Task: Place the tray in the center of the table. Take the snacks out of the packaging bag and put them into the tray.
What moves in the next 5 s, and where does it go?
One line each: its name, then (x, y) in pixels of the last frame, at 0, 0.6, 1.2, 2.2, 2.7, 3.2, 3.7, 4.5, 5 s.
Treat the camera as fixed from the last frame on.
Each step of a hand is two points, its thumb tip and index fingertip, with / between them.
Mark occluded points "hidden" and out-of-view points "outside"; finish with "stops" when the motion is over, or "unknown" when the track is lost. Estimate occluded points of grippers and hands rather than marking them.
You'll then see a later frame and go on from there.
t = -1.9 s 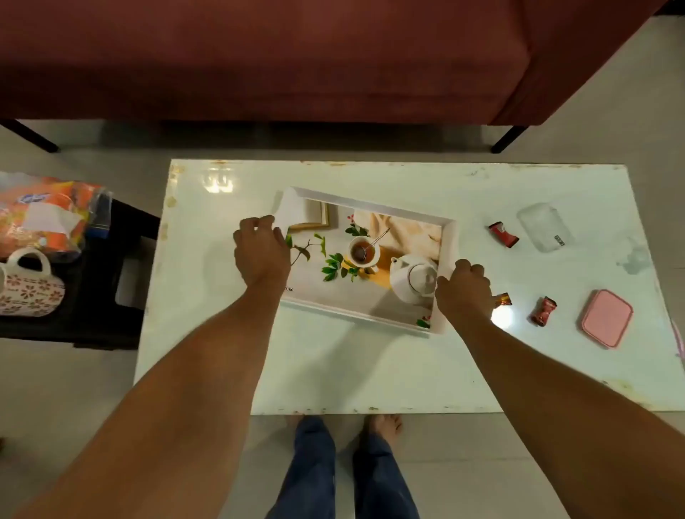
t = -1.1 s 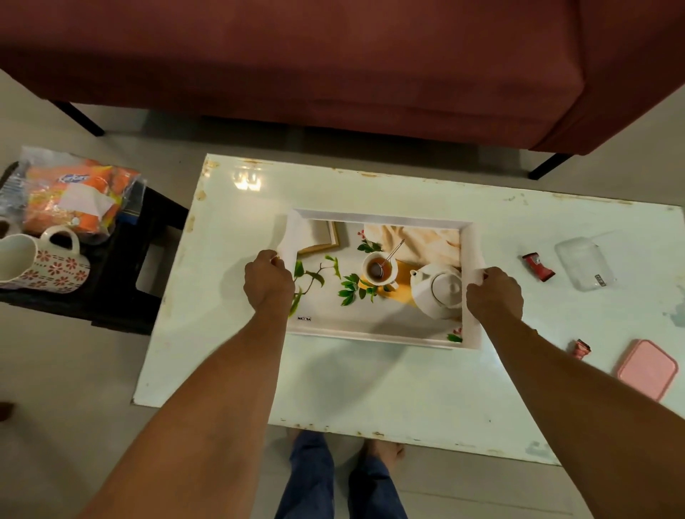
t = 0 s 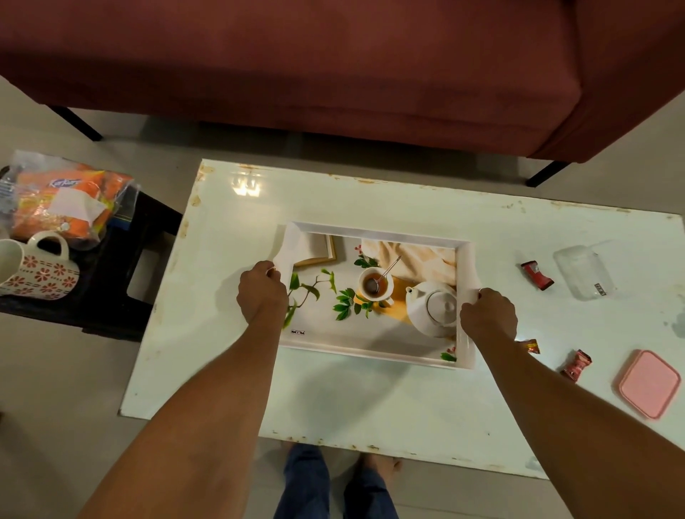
clear zip bag with blue seal: (66, 200) (66, 200) (59, 191) (92, 174) outside hidden hidden hidden outside
left hand: (270, 273)/(268, 266) (121, 169)/(120, 168) (13, 201)/(8, 177) (52, 185)/(29, 170) outside unknown
right hand: (463, 308)/(474, 303) (252, 185)/(264, 168) (56, 195)/(83, 181) (55, 187)/(81, 176) outside unknown

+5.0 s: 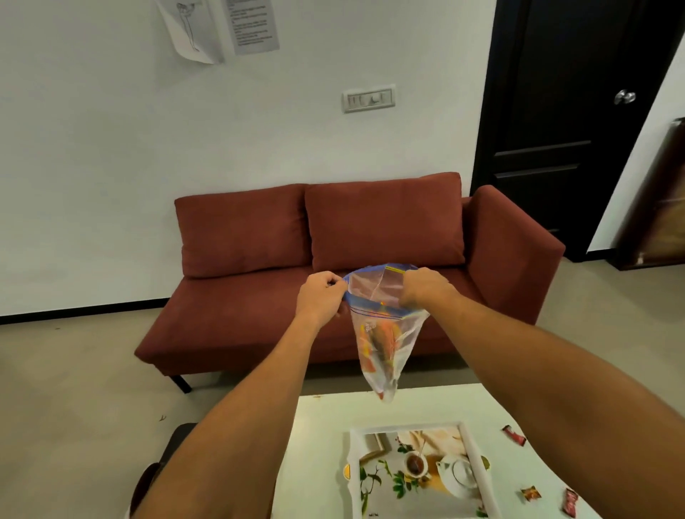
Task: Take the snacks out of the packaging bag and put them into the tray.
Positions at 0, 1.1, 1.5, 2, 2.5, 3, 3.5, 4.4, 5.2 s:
clear zip bag with blue seal: (383, 326) (372, 345) (362, 346) (365, 360) (371, 376) (393, 374) (387, 366) (363, 381) (378, 375)
orange Kurkure snack packet: hidden (370, 277) (429, 306) (406, 437) (410, 457) (418, 460) stops
orange Kurkure snack packet: hidden hidden hidden hidden hidden hidden (378, 359) (403, 449) (398, 471)
orange Kurkure snack packet: hidden hidden hidden hidden hidden hidden hidden (355, 403) (375, 393)
left hand: (342, 283)/(347, 291) (336, 304)/(340, 314) (327, 317)/(331, 322) (332, 348)/(336, 350) (340, 365)/(343, 368) (365, 353)/(368, 358) (356, 348)/(358, 353) (333, 366)/(334, 369) (355, 356)/(356, 362)
right hand: (403, 302)/(411, 294) (373, 252)/(373, 253) (448, 290)/(447, 280) (416, 420)/(418, 420) (439, 443)/(441, 443) (388, 374)/(387, 379) (384, 367)/(386, 365) (415, 447)/(424, 450) (376, 363)/(379, 370)

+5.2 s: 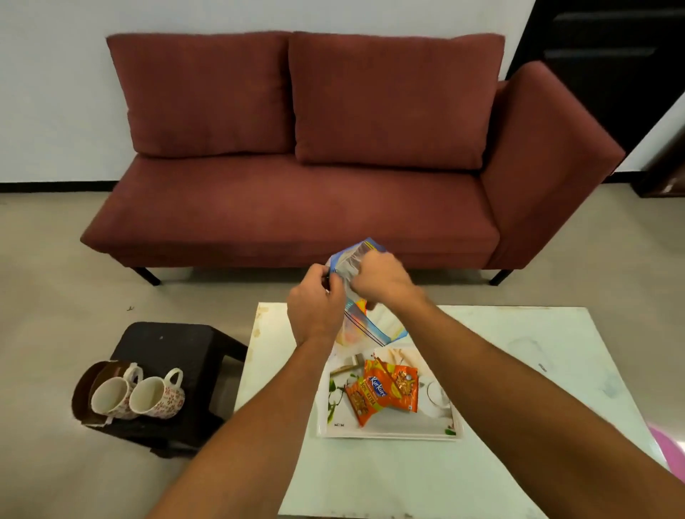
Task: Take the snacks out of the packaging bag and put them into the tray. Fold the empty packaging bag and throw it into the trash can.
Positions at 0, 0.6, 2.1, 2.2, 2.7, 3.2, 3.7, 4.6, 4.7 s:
clear zip bag with blue seal: (362, 297) (373, 288) (347, 316) (358, 320) (355, 249) (343, 163) (396, 107) (491, 70) (482, 73)
orange Kurkure snack packet: (355, 319) (359, 299) (353, 377) (353, 377) (353, 377) hidden hidden hidden hidden
left hand: (333, 270)/(334, 278) (329, 260)/(335, 264) (305, 293)/(309, 300) (315, 285)/(321, 297) (351, 177)/(360, 187) (315, 52)/(320, 69) (316, 63)/(353, 116) (339, 30)/outside (325, 33)/outside
right hand: (362, 281)/(363, 291) (358, 301)/(363, 305) (405, 328)/(405, 323) (403, 314)/(403, 289) (421, 240)/(419, 238) (426, 124)/(426, 127) outside outside outside

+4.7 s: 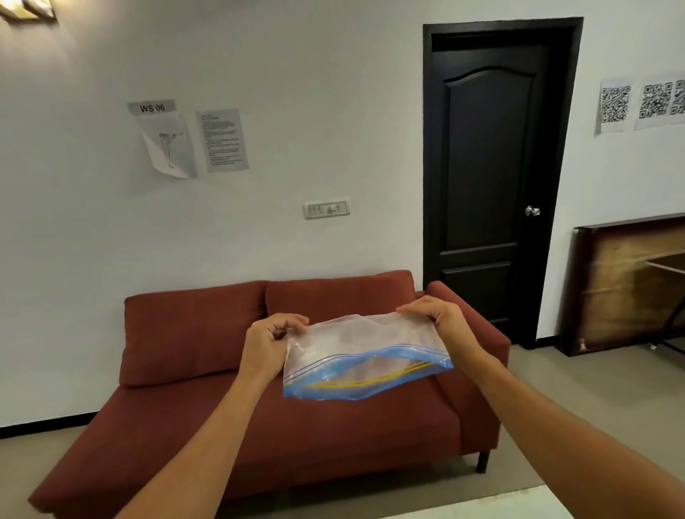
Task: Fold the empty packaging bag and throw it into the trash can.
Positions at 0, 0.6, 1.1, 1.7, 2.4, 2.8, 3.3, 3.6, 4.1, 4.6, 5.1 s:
clear zip bag with blue seal: (366, 356) (388, 371) (368, 367) (360, 344) (372, 360) (363, 367) (370, 367) (359, 341) (351, 343) (353, 348) (363, 355)
left hand: (291, 344)/(304, 336) (315, 341)/(318, 321) (353, 357)/(350, 350) (346, 344)/(341, 330) (328, 351)/(340, 347) (348, 370)/(346, 357) (364, 346)/(355, 309) (367, 344)/(326, 326) (342, 349)/(345, 340) (330, 340)/(342, 334) (351, 357)/(353, 340)
right hand: (408, 312)/(400, 311) (414, 315)/(405, 307) (385, 303)/(385, 275) (369, 351)/(366, 341) (391, 345)/(386, 333) (403, 349)/(382, 339) (373, 358)/(370, 349) (370, 335)/(368, 327) (371, 334)/(360, 325) (384, 337)/(366, 335) (393, 342)/(381, 319)

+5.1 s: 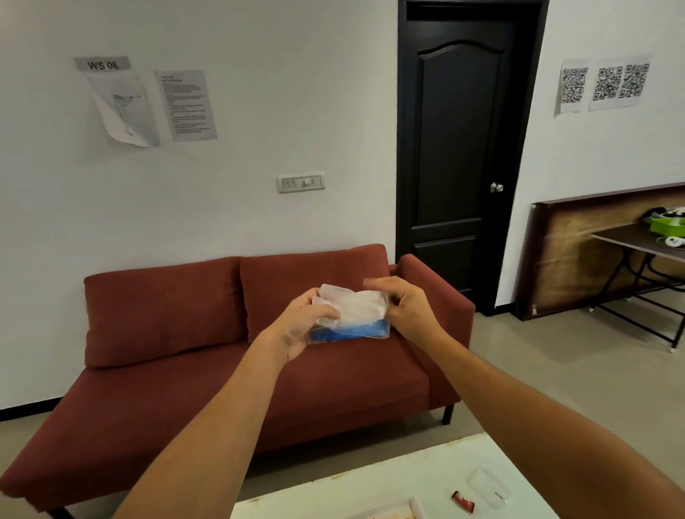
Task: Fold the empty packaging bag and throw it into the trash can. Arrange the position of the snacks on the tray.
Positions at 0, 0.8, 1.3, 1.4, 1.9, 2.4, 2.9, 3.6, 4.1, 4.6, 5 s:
clear zip bag with blue seal: (351, 315) (455, 350) (627, 426) (659, 442) outside outside hidden hidden hidden hidden hidden
orange Kurkure snack packet: hidden outside outside outside outside outside outside outside outside (359, 518) (420, 512)
left hand: (341, 316)/(342, 302) (442, 360)/(438, 339) (614, 429)/(605, 418) (646, 447)/(633, 431) outside/(629, 498) outside/(616, 507) (507, 456)/(492, 443) (338, 516)/(332, 506) outside (339, 517)/(332, 512) outside/(405, 508)
right hand: (378, 302)/(367, 282) (471, 354)/(471, 343) (652, 428)/(648, 421) outside/(680, 441) outside outside (547, 468)/(538, 468) (395, 506)/(388, 508) outside (366, 509)/(372, 503) (429, 506)/(429, 502)

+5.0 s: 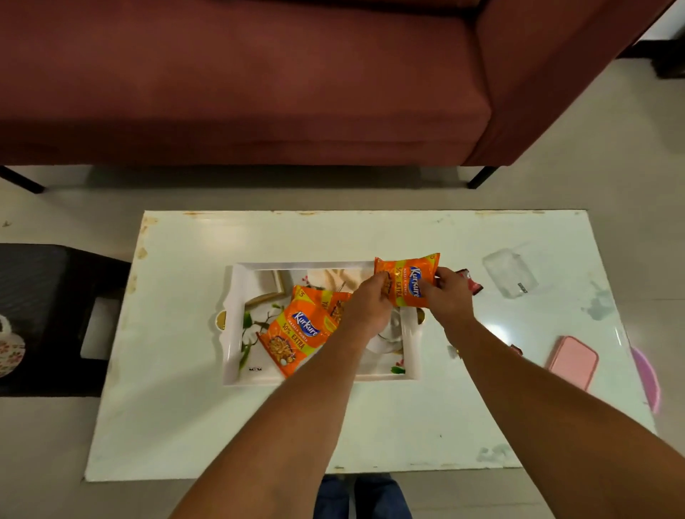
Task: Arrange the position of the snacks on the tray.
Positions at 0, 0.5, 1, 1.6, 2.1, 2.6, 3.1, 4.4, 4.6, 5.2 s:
orange Kurkure snack packet: (332, 305) (332, 305) (332, 305) (332, 305) (332, 305) (332, 305) (332, 305) (376, 311) (378, 310) (382, 314)
orange Kurkure snack packet: (296, 332) (296, 332) (296, 332) (295, 324) (426, 346) (402, 334) (398, 341) (395, 354) stops
orange Kurkure snack packet: (407, 280) (390, 284) stops
left hand: (384, 293)/(388, 273) (372, 299)/(371, 291) (353, 295)/(361, 271) (259, 336)/(251, 322) (401, 344)/(401, 326) (383, 339)/(370, 311) (349, 333)/(345, 313) (361, 323)/(358, 302) (365, 324)/(355, 299) (366, 326)/(352, 300)
right hand: (423, 279)/(424, 274) (408, 280)/(415, 274) (391, 288)/(402, 276) (301, 331)/(311, 326) (430, 353)/(438, 343) (405, 340)/(417, 339) (417, 322)/(425, 312) (399, 307)/(402, 302) (398, 306)/(403, 304) (397, 303)/(412, 301)

